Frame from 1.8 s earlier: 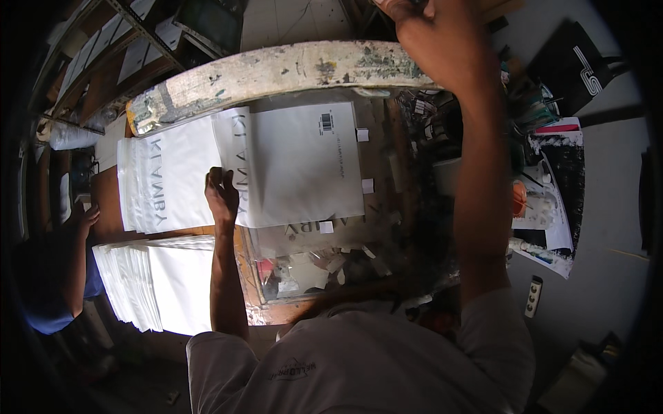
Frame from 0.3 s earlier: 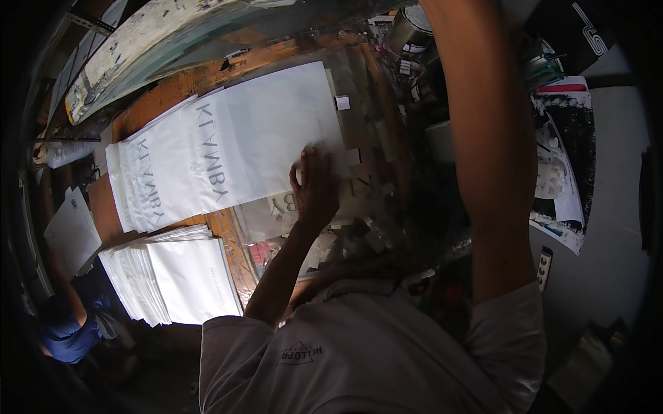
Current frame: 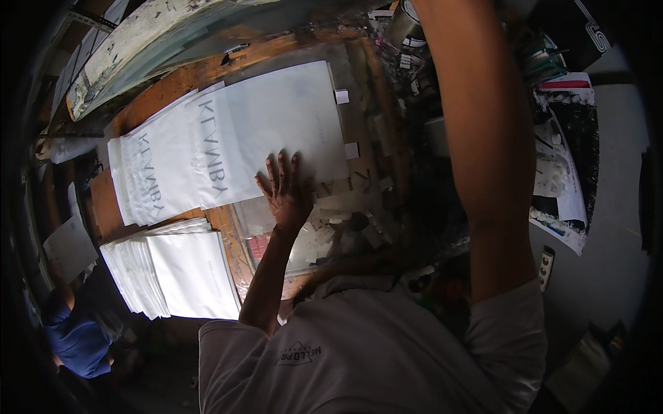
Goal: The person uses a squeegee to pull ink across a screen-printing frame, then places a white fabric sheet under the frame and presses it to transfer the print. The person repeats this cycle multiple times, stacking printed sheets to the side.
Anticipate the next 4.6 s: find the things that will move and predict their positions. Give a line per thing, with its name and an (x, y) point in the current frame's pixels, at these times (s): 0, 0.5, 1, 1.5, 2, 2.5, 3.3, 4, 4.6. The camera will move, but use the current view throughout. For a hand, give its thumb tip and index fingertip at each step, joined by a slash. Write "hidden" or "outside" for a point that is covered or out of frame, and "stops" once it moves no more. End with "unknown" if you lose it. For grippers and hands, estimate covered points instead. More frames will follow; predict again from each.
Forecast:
wooden screen-printing frame: (207, 26) (228, 70) (294, 122) (293, 123) (295, 123) (210, 74) (192, 17) (204, 12) outside
small squeegee: hidden outside (308, 65) (311, 122) (323, 186) (226, 16) hidden hidden hidden
white KLAMBY bag: (269, 135) (263, 139) (205, 150) (205, 150) (205, 150) (264, 155) (250, 144) (66, 84) (66, 84)
left hand: (307, 178)/(296, 154) (302, 186)/(292, 162) (269, 227)/(282, 214) (269, 227)/(284, 219) (258, 235)/(274, 222) (191, 157)/(181, 167) (191, 186)/(192, 189) (209, 145)/(197, 140) (307, 76)/(286, 56)
right hand: outside outside (316, 73)/(307, 59) (325, 136)/(303, 113) (333, 204)/(316, 178) (229, 27)/(254, 13) outside outside outside

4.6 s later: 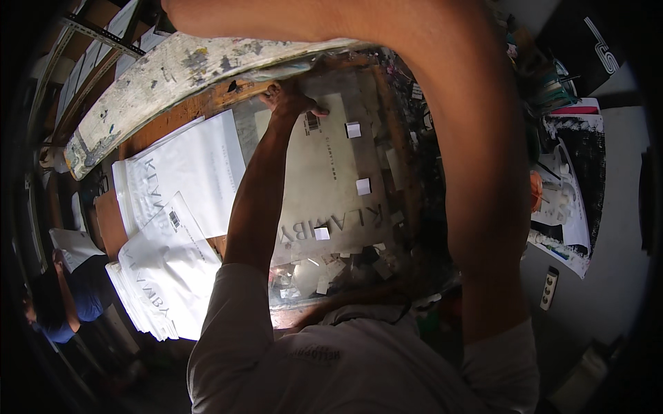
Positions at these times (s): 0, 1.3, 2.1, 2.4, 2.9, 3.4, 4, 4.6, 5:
wooden screen-printing frame: (228, 64) (183, 122) (232, 93) (217, 104) (275, 165) (306, 157) (309, 158) (270, 182) (217, 91)
small squeegee: hidden hidden hidden hidden (282, 137) (345, 230) (316, 96) (299, 141) (303, 84)
white KLAMBY bag: (186, 171) (188, 186) (278, 164) (277, 167) (218, 185) (218, 185) (218, 185) (276, 230) (275, 173)
left hand: (315, 105)/(293, 83) (249, 206)/(237, 190) (317, 210)/(300, 185) (318, 218)/(300, 191) (296, 243)/(265, 216) (274, 252)/(293, 242) (275, 254)/(295, 247) (221, 233)/(215, 220) (200, 185)/(202, 192)
right hand: (198, 3)/(282, 27) (214, 22)/(293, 59) (216, 34)/(275, 42) (239, 32)/(299, 66) (287, 159)/(286, 115) (347, 236)/(332, 220) (317, 106)/(307, 92) (344, 170)/(305, 132) outside

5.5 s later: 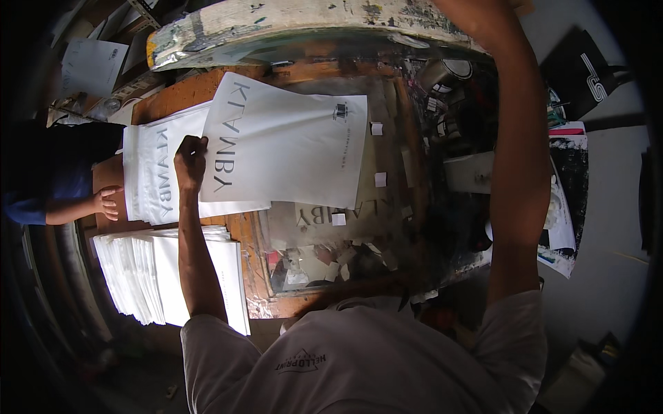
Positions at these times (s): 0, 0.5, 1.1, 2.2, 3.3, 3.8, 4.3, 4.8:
wooden screen-printing frame: (316, 33) (308, 29) (308, 43) (322, 87) (329, 149) (342, 148) (326, 73) (312, 30)
small squeegee: (413, 18) outside hidden (371, 24) (347, 167) (361, 207) hidden hidden
white KLAMBY bag: (288, 145) (164, 178) (107, 90) stops
white KLAMBY bag: (171, 171) (171, 171) (236, 165) (297, 163) (241, 163) (241, 163) (296, 168) (292, 161)
left hand: (199, 139)/(196, 145) (134, 197)/(122, 199) (297, 187)/(292, 178) (330, 208)/(323, 184) (291, 240)/(309, 237) (290, 251)/(302, 238) (222, 163)/(212, 171) (207, 175)/(206, 181)
right hand: outside outside outside (390, 42)/(382, 33) (358, 183)/(343, 160) (363, 225)/(359, 200) (375, 38)/(397, 65) outside

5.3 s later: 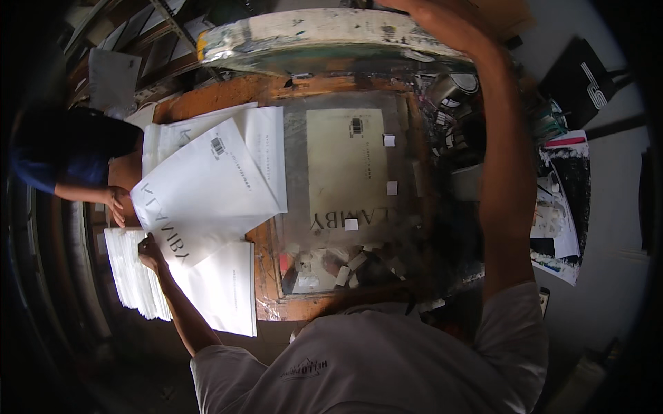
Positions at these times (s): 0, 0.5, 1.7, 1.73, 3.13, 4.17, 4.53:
wooden screen-printing frame: (337, 43) (327, 55) (373, 64) (372, 62) (354, 155) (338, 63) (351, 42)
small squeegee: hidden hidden hidden hidden (367, 117) (434, 12) hidden
white KLAMBY bag: (202, 195) (214, 43) stops
white KLAMBY bag: (259, 145) (241, 160) (334, 163) (332, 165) (268, 161) (316, 166) (329, 185)
left hand: (149, 233)/(146, 238) (274, 194)/(270, 192) (349, 214)/(347, 190) (349, 214)/(348, 189) (304, 237)/(318, 237) (260, 133)/(249, 129) (261, 193)/(257, 186)
right hand: outside/(411, 27) outside/(405, 28) (406, 17)/(433, 47) (403, 13)/(433, 44) (368, 129)/(361, 112) (427, 23)/outside (433, 1)/outside

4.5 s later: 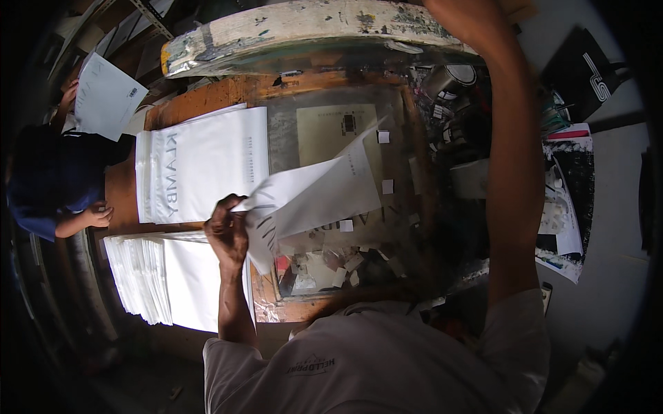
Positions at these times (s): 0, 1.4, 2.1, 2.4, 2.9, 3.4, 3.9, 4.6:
wooden screen-printing frame: (321, 39) (317, 52) (326, 55) (335, 54) (328, 61) (336, 119) (340, 154) (340, 159)
small squeegee: hidden hidden hidden hidden hidden (387, 54) (356, 93) (362, 210)
white KLAMBY bag: (311, 197) (110, 84) stops
white KLAMBY bag: (207, 166) (207, 168) (230, 169) (299, 163) (306, 167) (307, 179) (250, 169) (250, 169)
left hand: (246, 204)/(242, 197) (260, 198)/(251, 196) (289, 193)/(281, 181) (360, 194)/(357, 170) (341, 213)/(335, 189) (335, 218)/(323, 193) (302, 249)/(314, 240) (295, 243)/(314, 240)
right hand: outside outside outside (424, 8)/(392, 3) (421, 7)/outside (397, 87)/(387, 58) (358, 104)/(351, 89) (372, 221)/(357, 200)

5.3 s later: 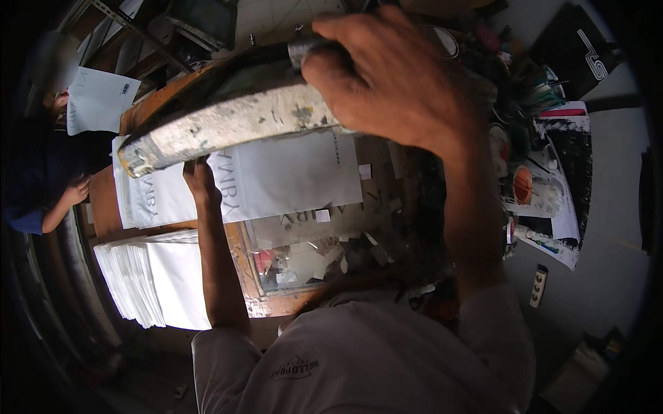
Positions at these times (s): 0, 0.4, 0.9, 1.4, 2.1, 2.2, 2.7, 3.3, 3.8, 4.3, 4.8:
wooden screen-printing frame: (280, 98) (275, 20) (252, 26) (276, 30) (301, 34) (295, 36) (297, 50) (257, 28) (267, 36) (284, 27) (282, 35)
small squeegee: (313, 54) (313, 31) (313, 3) outside outside outside outside hidden hidden hidden hidden
white KLAMBY bag: (285, 176) (290, 146) (172, 204) (84, 123) stops
white KLAMBY bag: (166, 195) (166, 195) (166, 195) (166, 195) (166, 195) (166, 195) (166, 195) (171, 177) (181, 159) (291, 144) (293, 154)
left hand: (208, 147)/(203, 145) (212, 142)/(207, 143) (121, 221)/(109, 229) (335, 105)/(309, 87) (335, 78)/(314, 57) (328, 81)/(311, 58) (340, 126)/(337, 100) (245, 196)/(232, 184) (226, 184)/(223, 188) (344, 193)/(343, 170) (320, 204)/(308, 178)
right hand: (333, 60)/(348, 46) outside outside outside/(365, 17) outside/(375, 35) outside/(371, 36) outside/(358, 32) outside outside/(360, 8) outside outside/(355, 0)

